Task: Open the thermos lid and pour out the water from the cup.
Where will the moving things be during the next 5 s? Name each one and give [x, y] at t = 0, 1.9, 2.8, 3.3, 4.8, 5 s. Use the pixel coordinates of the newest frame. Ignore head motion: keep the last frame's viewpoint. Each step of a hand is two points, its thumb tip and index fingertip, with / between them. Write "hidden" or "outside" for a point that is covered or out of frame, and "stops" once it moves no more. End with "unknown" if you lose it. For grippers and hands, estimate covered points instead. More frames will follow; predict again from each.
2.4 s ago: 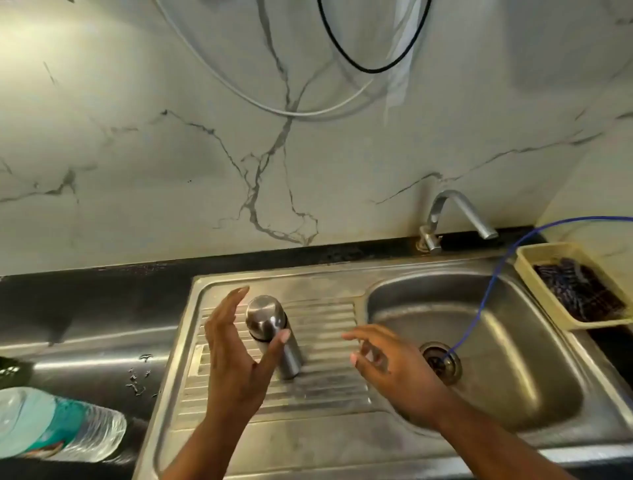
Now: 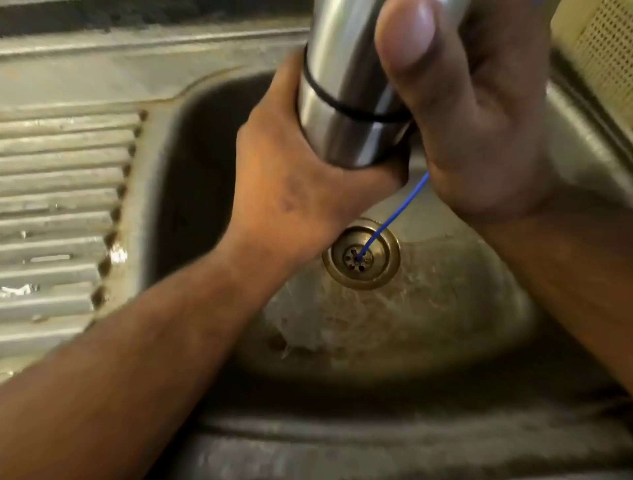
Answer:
stainless steel thermos body: hidden hidden [293, 248] [302, 252] [279, 236] [282, 232]
steel thermos cup lid: hidden hidden [484, 181] hidden [452, 280] [453, 280]
black thermos stopper: hidden hidden hidden [400, 126] [321, 63] [331, 64]

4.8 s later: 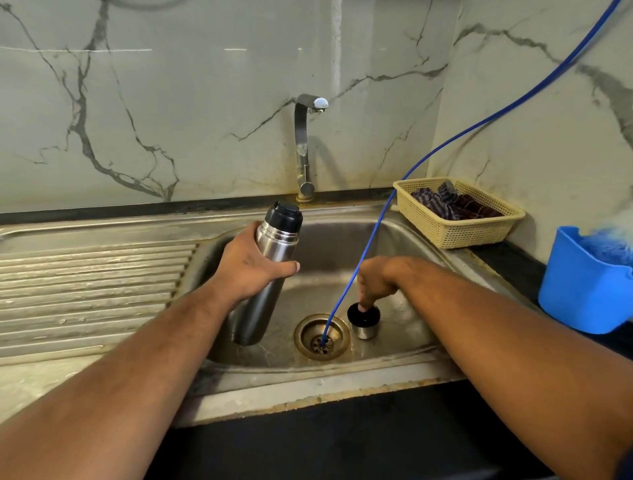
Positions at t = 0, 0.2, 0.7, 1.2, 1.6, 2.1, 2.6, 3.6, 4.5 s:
stainless steel thermos body: [263, 285] [265, 283] [270, 287] [280, 275] [281, 285] [274, 279] [270, 282] [268, 285] [265, 278]
black thermos stopper: [284, 217] [287, 217] [297, 214] [306, 203] [302, 222] [302, 219] [305, 225] [308, 218] [330, 307]
left hand: [299, 267]/[278, 236] [303, 267]/[280, 232] [310, 274]/[292, 236] [320, 269]/[308, 231] [313, 283]/[309, 246] [311, 275]/[302, 231] [309, 280]/[300, 234] [305, 283]/[296, 239] [300, 272]/[281, 233]
right hand: [357, 308]/[370, 300] [326, 259]/[332, 257] [262, 214]/[309, 229] [285, 195]/[320, 214] [274, 224]/[296, 222] [286, 236]/[283, 220] [297, 246]/[290, 227] [306, 243]/[287, 213] [326, 319]/[321, 295]

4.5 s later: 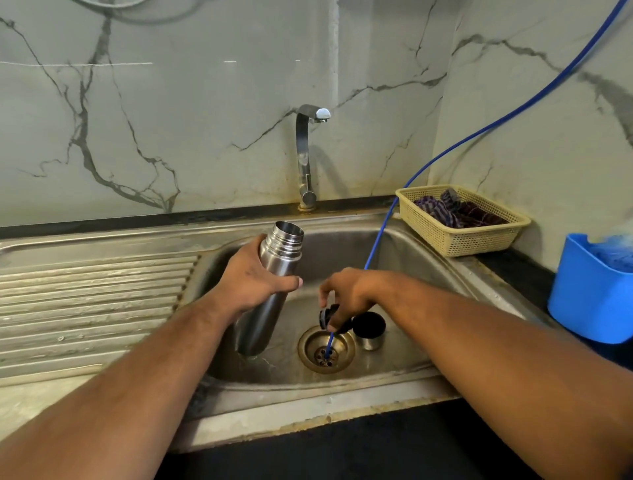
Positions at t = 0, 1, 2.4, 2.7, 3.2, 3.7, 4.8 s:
stainless steel thermos body: [268, 290] [284, 279] [355, 249] stops
black thermos stopper: [334, 319] [322, 350] stops
left hand: [303, 283]/[284, 244] [314, 254]/[284, 225] [265, 225]/[265, 232] stops
right hand: [330, 331]/[325, 306] [287, 296]/[288, 254] [341, 272]/[320, 220] [341, 274]/[316, 223] [339, 272]/[313, 224] stops

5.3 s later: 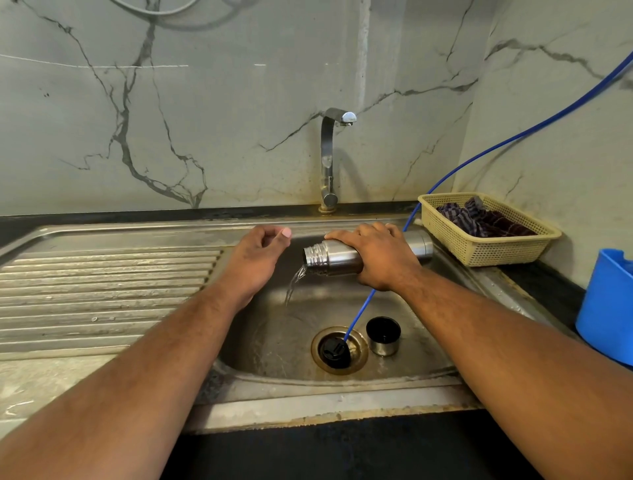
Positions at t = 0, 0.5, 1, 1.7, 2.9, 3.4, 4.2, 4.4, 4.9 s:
stainless steel thermos body: [369, 252] [368, 252] [369, 251] [368, 248] [370, 245] [369, 243] [370, 239] [368, 237] [356, 236]
right hand: [352, 272]/[328, 227] [353, 272]/[329, 227] [352, 269]/[328, 226] [354, 267]/[328, 225] [359, 265]/[327, 223] [362, 261]/[326, 222] [359, 260]/[326, 222] [358, 257]/[323, 225] [347, 255]/[311, 232]

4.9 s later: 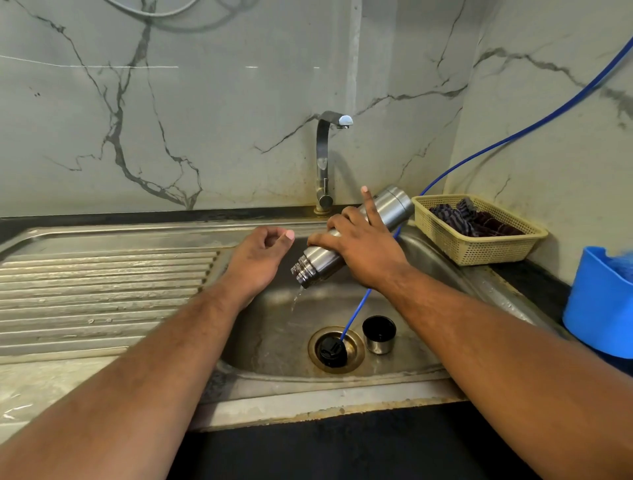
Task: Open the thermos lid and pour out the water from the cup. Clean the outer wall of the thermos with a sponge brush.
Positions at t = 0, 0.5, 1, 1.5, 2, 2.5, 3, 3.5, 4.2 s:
stainless steel thermos body: [353, 237] [343, 239] [344, 236] [350, 260] [360, 256] [357, 257] [352, 257] [337, 222] [348, 224]
left hand: [290, 229]/[287, 230] [290, 230]/[288, 230] [273, 220]/[284, 228] [292, 249]/[292, 241] [326, 190]/[321, 183] [321, 182]/[326, 181] [317, 191]/[312, 184] [340, 249]/[311, 231] [374, 187]/[355, 171]
right hand: [344, 255]/[309, 233] [336, 260]/[301, 236] [334, 253]/[339, 201] [324, 242]/[349, 221] [338, 237]/[365, 226] [335, 238]/[363, 228] [329, 241]/[354, 227] [341, 194]/[352, 210] [329, 244]/[339, 258]

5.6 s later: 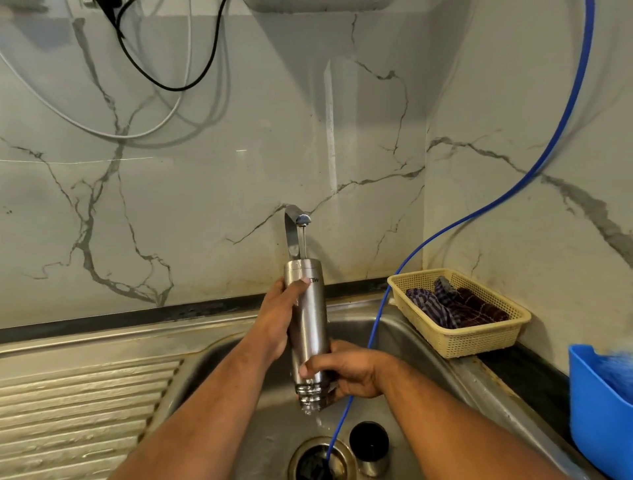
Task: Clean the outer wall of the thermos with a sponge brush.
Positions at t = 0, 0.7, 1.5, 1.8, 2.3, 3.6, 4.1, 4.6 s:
stainless steel thermos body: [309, 332] [300, 304] [306, 351] [290, 364] [261, 325] [352, 383] [350, 383] [343, 385]
blue and white bottle brush: [618, 370] [618, 370] [618, 370] [618, 370] [618, 370] outside outside outside
left hand: [315, 279]/[306, 277] [272, 297]/[258, 320] [336, 378]/[308, 349] [319, 378]/[295, 350] [253, 329]/[286, 301] [347, 408]/[348, 335] [347, 420]/[348, 345] [344, 425]/[343, 346]
right hand: [300, 380]/[299, 362] [331, 288]/[359, 276] [288, 300]/[311, 283] [301, 287]/[327, 280] [371, 315]/[374, 304] outside/[609, 337] outside/[614, 289] outside

